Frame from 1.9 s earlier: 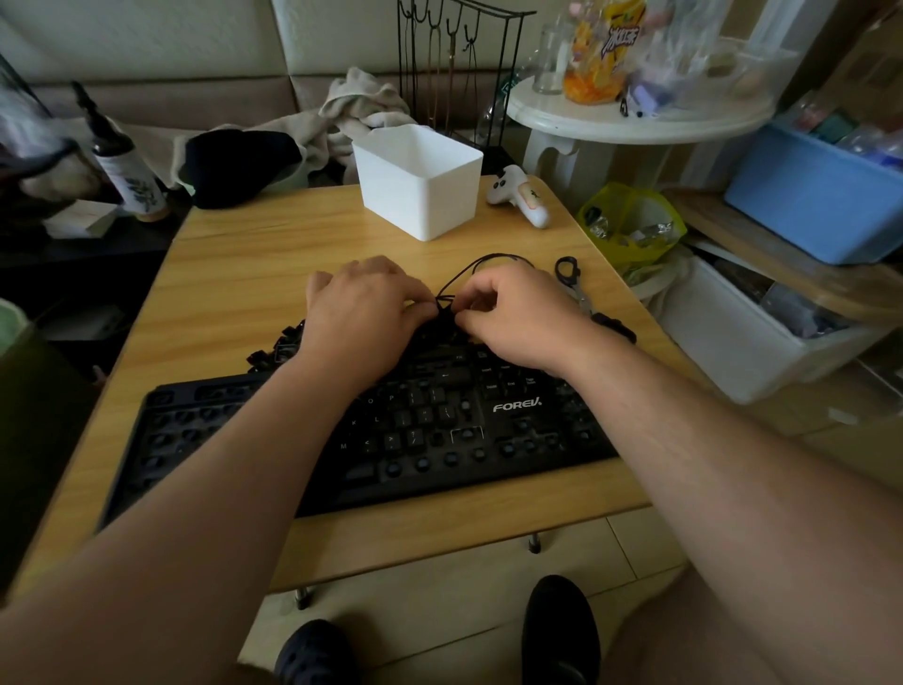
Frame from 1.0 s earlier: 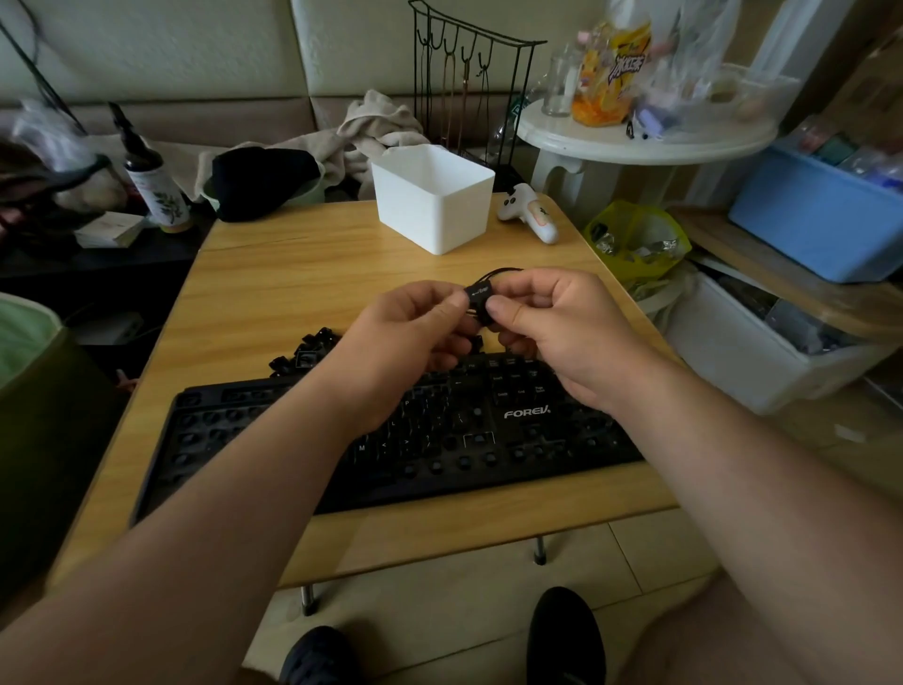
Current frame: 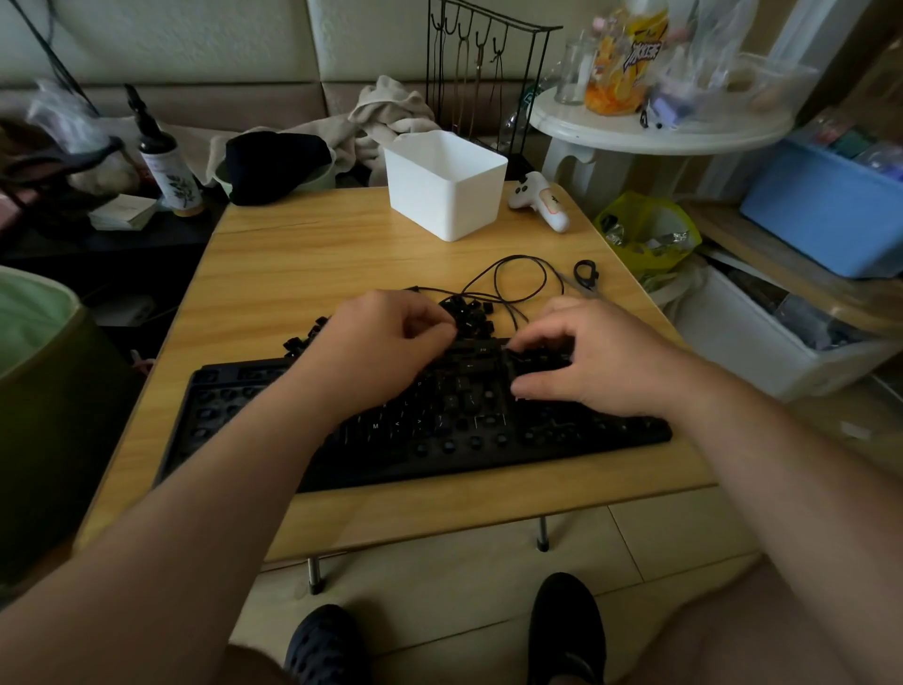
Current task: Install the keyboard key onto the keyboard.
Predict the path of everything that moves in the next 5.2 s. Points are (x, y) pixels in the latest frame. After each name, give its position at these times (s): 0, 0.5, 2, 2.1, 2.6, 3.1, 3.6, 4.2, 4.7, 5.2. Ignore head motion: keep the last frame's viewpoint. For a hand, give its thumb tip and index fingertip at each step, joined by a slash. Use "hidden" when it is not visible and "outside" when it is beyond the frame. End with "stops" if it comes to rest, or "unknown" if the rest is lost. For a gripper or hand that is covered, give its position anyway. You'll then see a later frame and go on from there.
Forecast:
small black keycap: hidden hidden hidden hidden hidden (429, 286) (438, 296) (340, 296) (199, 373) (211, 380)
left hand: (451, 327)/(455, 332) (429, 338)/(437, 331) (400, 324)/(400, 322) (342, 314)/(344, 309) (305, 295)/(304, 289) (422, 280)/(443, 280) (432, 297)/(452, 287) (284, 270)/(300, 261) (181, 366)/(203, 356) (189, 362)/(204, 363)
right hand: (511, 387)/(503, 347) (491, 408)/(478, 364) (476, 364)/(483, 368) (477, 351)/(482, 359) (451, 335)/(444, 330) (438, 307)/(430, 272) (435, 304)/(430, 275) (335, 299)/(332, 294) (200, 367)/(198, 368) (217, 372)/(219, 366)

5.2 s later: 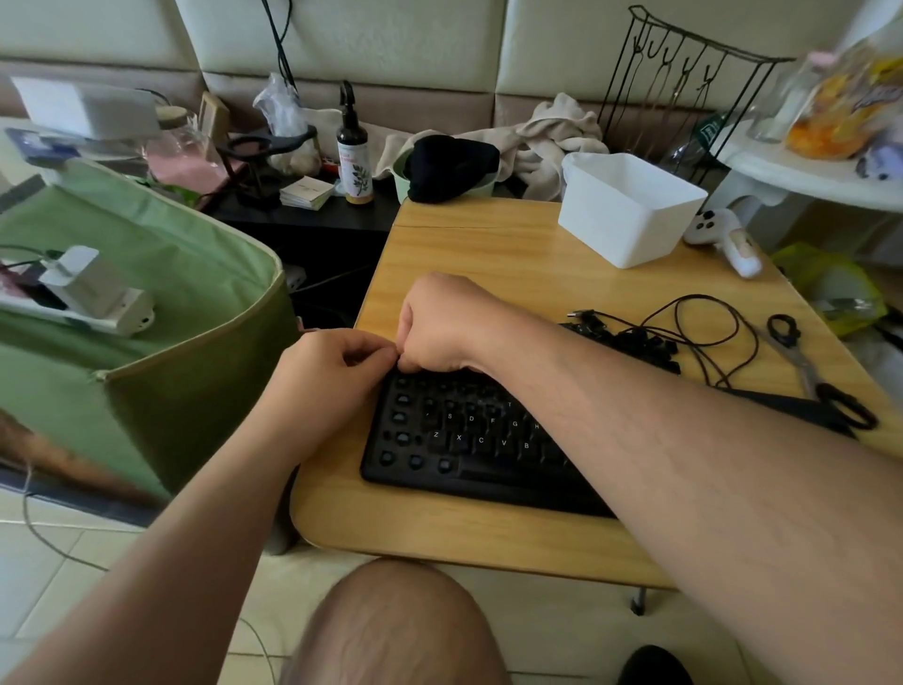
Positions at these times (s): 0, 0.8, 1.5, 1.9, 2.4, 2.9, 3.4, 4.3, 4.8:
small black keycap: hidden hidden hidden (488, 362) (469, 347) (560, 303) (569, 302) (656, 335) (473, 347)
left hand: (392, 346)/(403, 349) (447, 323)/(443, 321) (484, 315)/(489, 325) (486, 348)/(463, 361) (470, 338)/(473, 344) (560, 315)/(567, 300) (554, 313)/(562, 301) (644, 336)/(642, 311) (451, 347)/(465, 322)
right hand: (410, 359)/(408, 354) (574, 290)/(561, 290) (523, 341)/(514, 294) (575, 329)/(562, 312) (572, 338)/(559, 321) (562, 316)/(563, 286) (568, 314)/(566, 285) (663, 344)/(651, 324) (475, 353)/(468, 337)

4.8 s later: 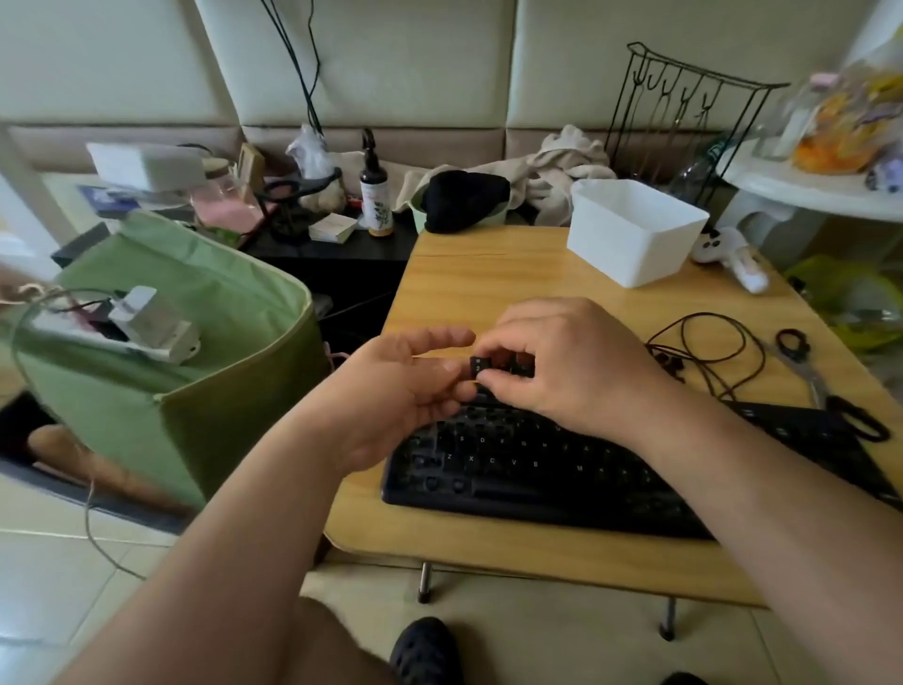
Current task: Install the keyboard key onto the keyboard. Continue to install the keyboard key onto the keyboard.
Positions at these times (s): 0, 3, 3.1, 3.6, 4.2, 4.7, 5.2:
small black keycap: (480, 366) hidden hidden (666, 441) (507, 380) (467, 382) (448, 400)
left hand: (460, 367)/(473, 343) outside outside (637, 451)/(661, 442) (496, 380)/(507, 375) (420, 346)/(423, 331) (444, 391)/(437, 371)
right hand: (481, 372)/(474, 357) outside outside (661, 469)/(683, 432) (509, 393)/(484, 364) (461, 389)/(468, 379) (444, 411)/(451, 403)

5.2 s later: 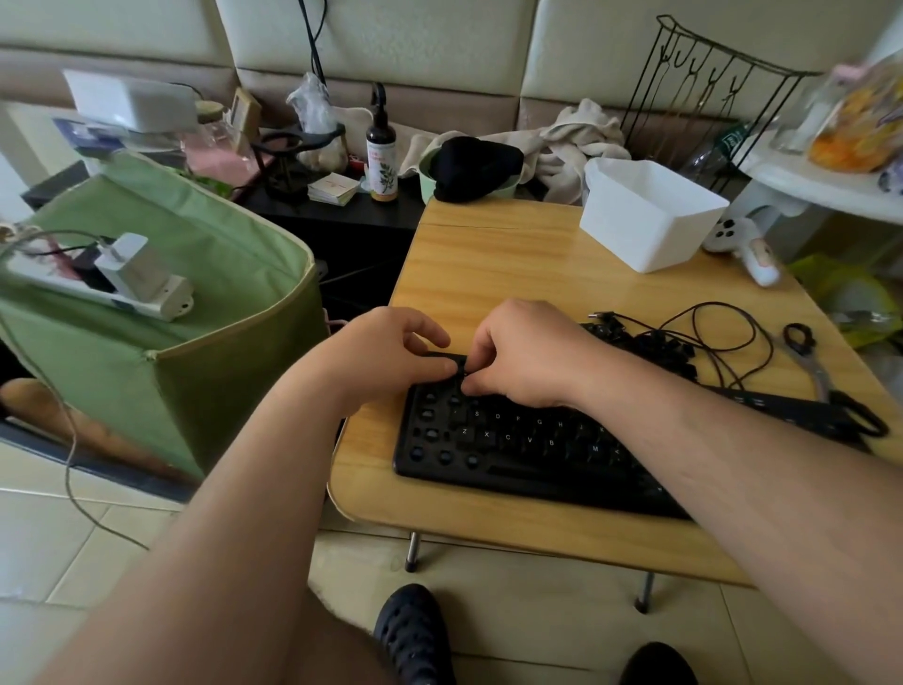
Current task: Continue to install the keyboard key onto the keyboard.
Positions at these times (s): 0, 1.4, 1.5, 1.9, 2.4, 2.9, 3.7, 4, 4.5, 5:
small black keycap: hidden hidden hidden (503, 301) (506, 303) (479, 352) (441, 439) (420, 439) (488, 448) (484, 447)
left hand: (459, 365)/(451, 344) (497, 326)/(505, 322) (499, 302)/(506, 311) (496, 307)/(492, 297) (503, 314)/(495, 294) (471, 343)/(469, 301) (410, 435)/(417, 403) (403, 444)/(412, 402) (449, 431)/(439, 395) (471, 437)/(451, 401)
right hand: (459, 385)/(466, 378) (509, 336)/(514, 334) (507, 310)/(512, 311) (501, 313)/(501, 275) (507, 310)/(503, 292) (462, 368)/(469, 342) (424, 453)/(437, 435) (401, 458)/(422, 448) (464, 463)/(483, 446) (464, 439)/(475, 442)

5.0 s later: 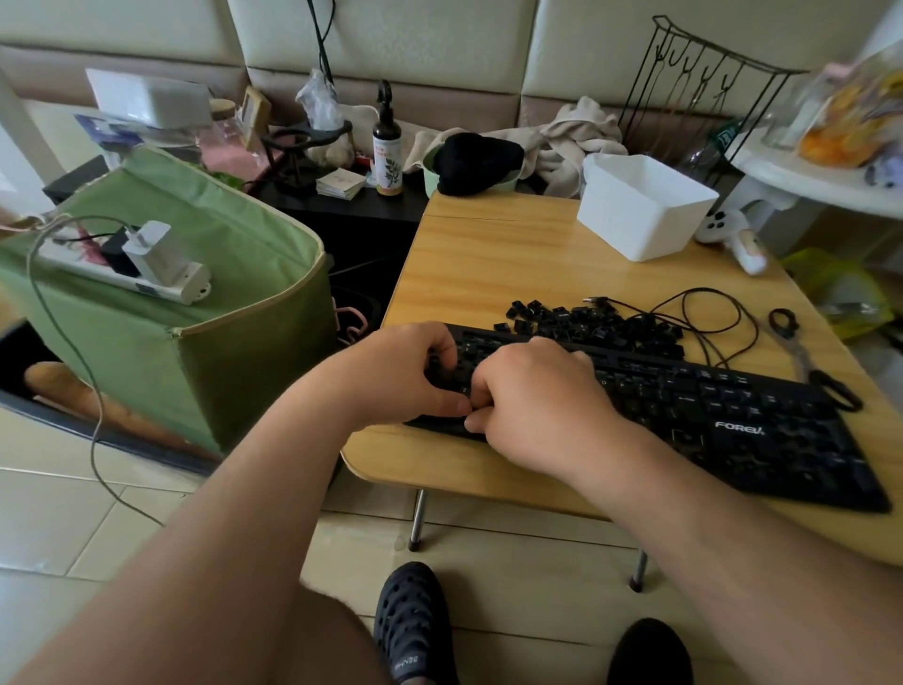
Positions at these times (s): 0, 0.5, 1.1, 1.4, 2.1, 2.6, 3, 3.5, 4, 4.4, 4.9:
small black keycap: (483, 413) (480, 413) (482, 422) (483, 426) (485, 426) (484, 425) (483, 424) (482, 423) (480, 426) (478, 428) (468, 432)
left hand: (472, 405)/(454, 372) (472, 410)/(448, 377) (477, 430)/(443, 396) (470, 419)/(441, 391) (477, 425)/(444, 393) (477, 429)/(448, 394) (479, 425)/(446, 395) (469, 422)/(447, 392) (460, 424)/(448, 391) (467, 422)/(447, 391) (465, 430)/(459, 405)
right hand: (465, 407)/(475, 409) (463, 418)/(475, 412) (475, 436)/(489, 430) (472, 437)/(487, 433) (474, 426)/(492, 432) (492, 407)/(482, 418) (501, 411)/(493, 424) (486, 422)/(473, 420) (475, 428)/(476, 430) (490, 427)/(480, 427) (485, 430)/(475, 424)

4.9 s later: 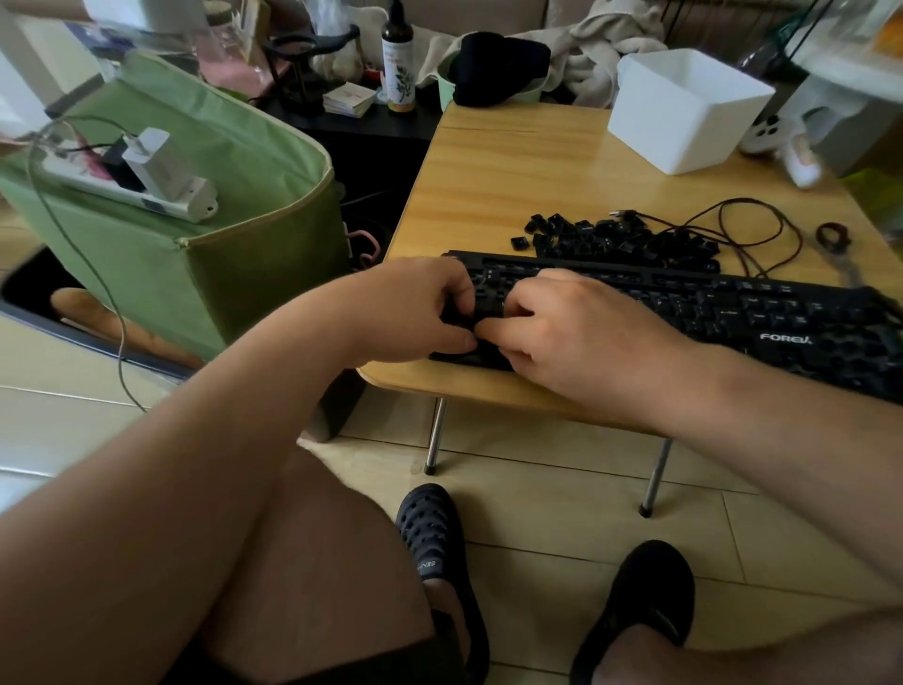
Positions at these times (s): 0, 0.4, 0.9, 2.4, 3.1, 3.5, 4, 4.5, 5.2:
small black keycap: (481, 339) (516, 327) (496, 340) stops
left hand: (478, 338)/(472, 312) (478, 343)/(470, 315) (492, 342)/(462, 300) (459, 318)/(462, 297) (467, 315)/(463, 296) (478, 319)/(465, 298) (481, 326)/(465, 298) (473, 320)/(465, 295) (475, 322)/(465, 295)
right hand: (499, 334)/(489, 333) (525, 335)/(513, 318) (503, 346)/(494, 333) (490, 341)/(495, 347) (501, 337)/(501, 344) (501, 341)/(492, 338) (497, 363)/(491, 353) (508, 351)/(478, 326) (499, 355)/(496, 338)

